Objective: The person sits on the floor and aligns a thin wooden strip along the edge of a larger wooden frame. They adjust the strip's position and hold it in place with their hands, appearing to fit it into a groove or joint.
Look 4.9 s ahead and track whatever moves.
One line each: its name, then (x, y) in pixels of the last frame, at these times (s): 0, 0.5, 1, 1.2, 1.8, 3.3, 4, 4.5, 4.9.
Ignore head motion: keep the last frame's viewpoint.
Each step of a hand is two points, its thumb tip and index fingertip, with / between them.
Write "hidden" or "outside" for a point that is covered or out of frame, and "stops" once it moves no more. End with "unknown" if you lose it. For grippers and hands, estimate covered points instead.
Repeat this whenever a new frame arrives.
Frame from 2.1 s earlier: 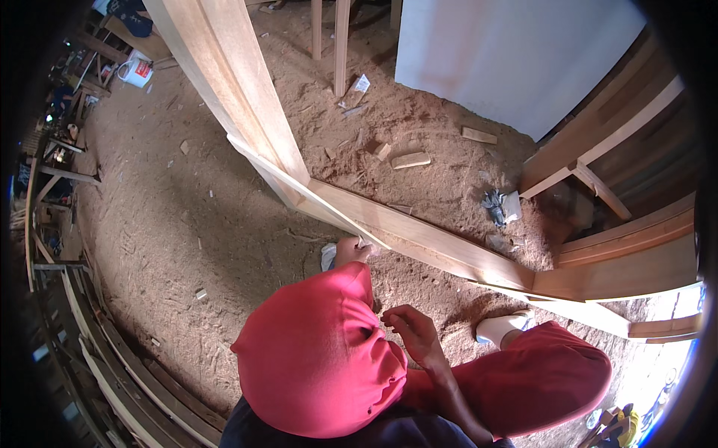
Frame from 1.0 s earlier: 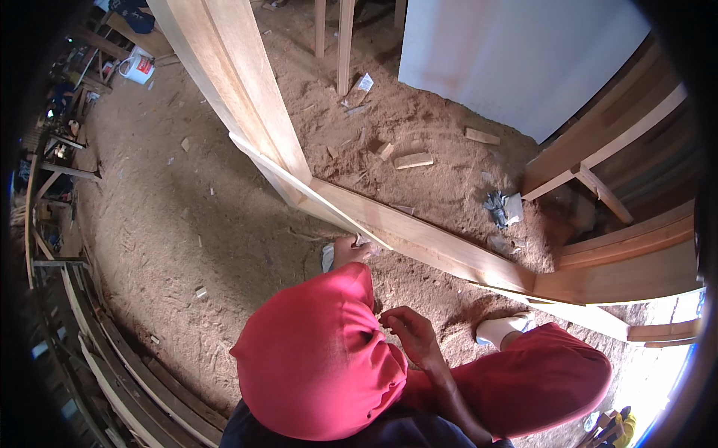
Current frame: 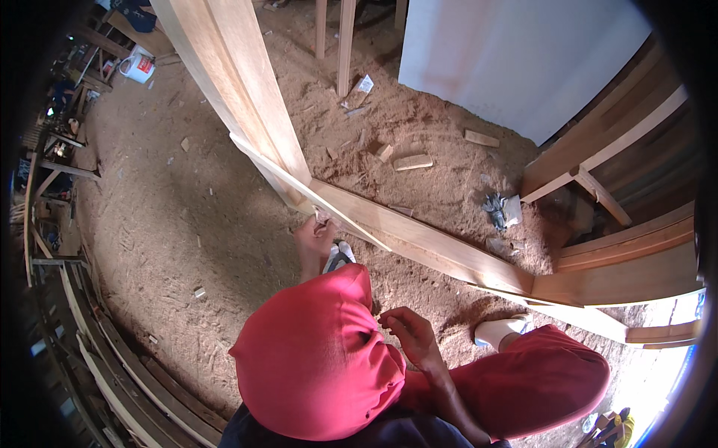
small folded piece of sandpaper: (319, 215) (310, 206) (314, 207) (315, 205) (335, 221) (330, 218) (298, 191) (269, 173) (263, 167)
left hand: (332, 221)/(335, 218) (321, 213)/(327, 213) (317, 212)/(321, 207) (321, 210)/(323, 204) (340, 225)/(343, 226) (333, 221)/(336, 217) (303, 196)/(305, 190) (275, 182)/(273, 174) (268, 177)/(268, 170)

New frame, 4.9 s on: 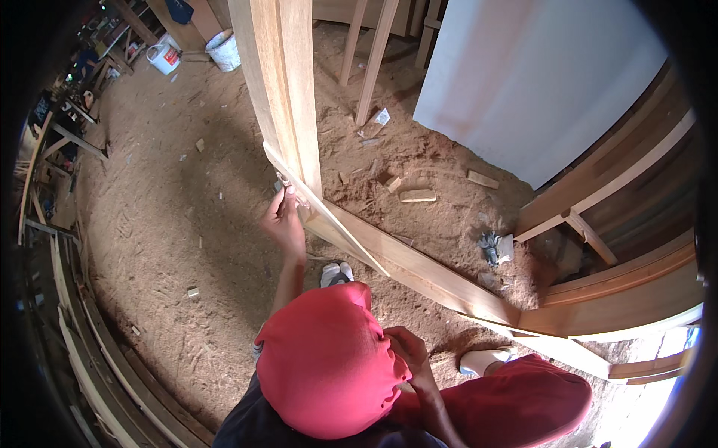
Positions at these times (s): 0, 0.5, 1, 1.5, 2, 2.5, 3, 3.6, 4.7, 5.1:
small folded piece of sandpaper: (284, 180) (279, 171) (274, 168) (270, 166) (293, 192) (331, 231) (356, 258) (334, 233) (321, 217) (319, 213)
left hand: (288, 190)/(288, 184) (286, 183)/(280, 172) (280, 177)/(274, 169) (276, 180)/(271, 171) (300, 205)/(298, 198) (331, 232)/(334, 228) (357, 254)/(362, 259) (337, 239)/(334, 232) (326, 219)/(323, 217) (322, 214)/(317, 212)

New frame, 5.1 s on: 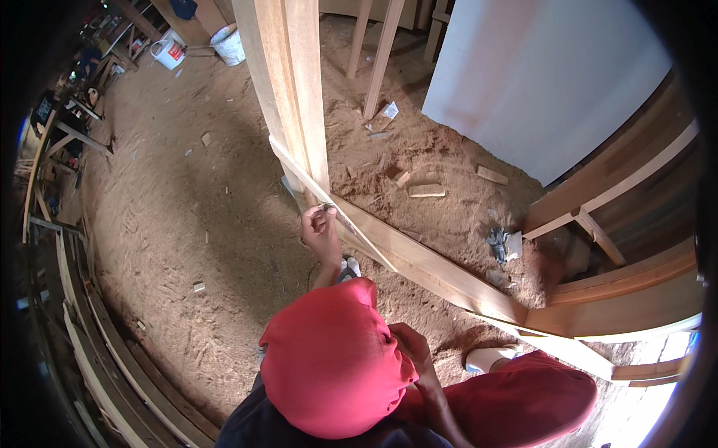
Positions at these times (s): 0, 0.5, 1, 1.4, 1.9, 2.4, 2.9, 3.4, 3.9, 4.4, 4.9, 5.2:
small folded piece of sandpaper: (328, 207) (349, 231) (315, 194) (346, 225) (332, 211) (344, 162) (329, 183) hidden hidden hidden hidden hidden
left hand: (331, 208)/(325, 206) (354, 231)/(358, 232) (319, 195)/(323, 190) (352, 225)/(354, 227) (339, 214)/(337, 212) (330, 160)/(339, 152) (317, 172)/(321, 175) (302, 172)/(304, 170) (302, 168)/(303, 171) (294, 163)/(295, 169) (283, 159)/(296, 158) (280, 167)/(291, 165)

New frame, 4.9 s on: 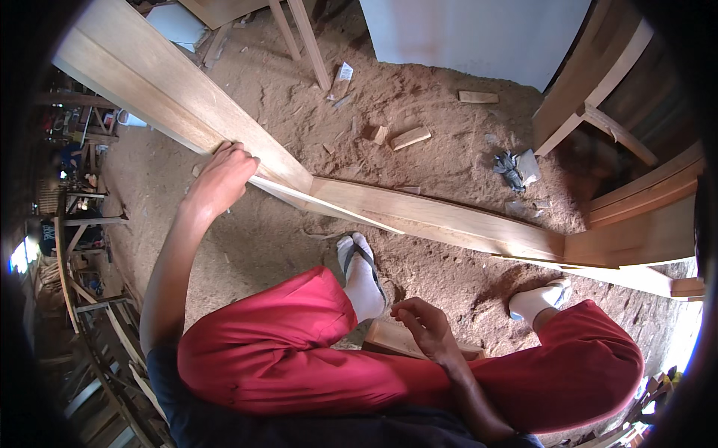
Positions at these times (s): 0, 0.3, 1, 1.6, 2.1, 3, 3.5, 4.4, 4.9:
left hand: (234, 173)/(247, 166) (236, 181)/(247, 174) (229, 183)/(245, 170) (245, 183)/(257, 177) (244, 187)/(258, 182) (257, 188)/(267, 186) (257, 181)/(264, 180) (268, 181)/(273, 182) (269, 179)/(276, 178)

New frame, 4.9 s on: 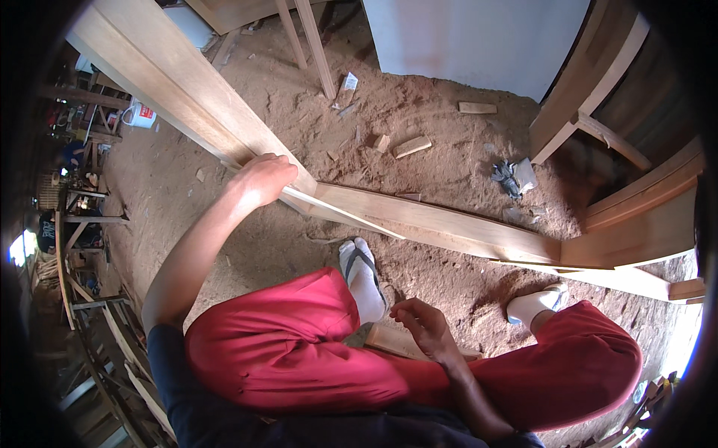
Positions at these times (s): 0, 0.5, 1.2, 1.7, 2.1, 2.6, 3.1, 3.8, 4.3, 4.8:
left hand: (276, 182)/(282, 181) (280, 185)/(287, 185) (280, 184)/(288, 182) (289, 196)/(296, 194) (287, 191)/(296, 189) (269, 188)/(271, 185) (283, 201)/(281, 185) (274, 188)/(283, 184) (280, 180)/(288, 179) (282, 187)/(290, 186)

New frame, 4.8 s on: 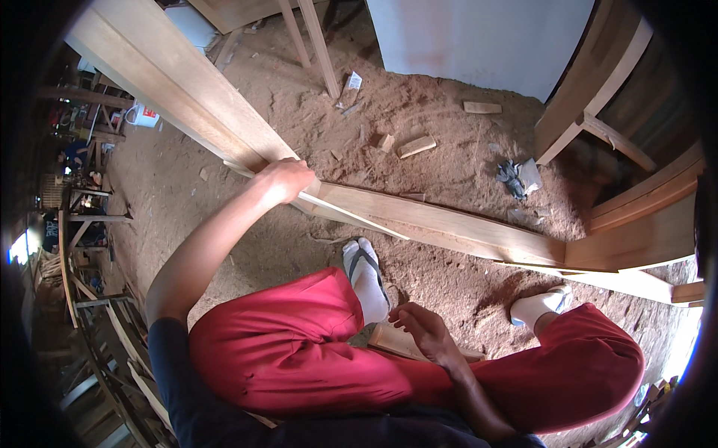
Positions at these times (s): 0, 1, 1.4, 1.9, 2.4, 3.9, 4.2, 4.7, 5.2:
left hand: (287, 187)/(295, 186) (294, 182)/(298, 182) (289, 176)/(291, 176) (289, 179)/(294, 180) (294, 191)/(300, 190) (311, 196)/(313, 194) (311, 198)/(315, 198) (320, 200)/(324, 201) (308, 193)/(314, 193)

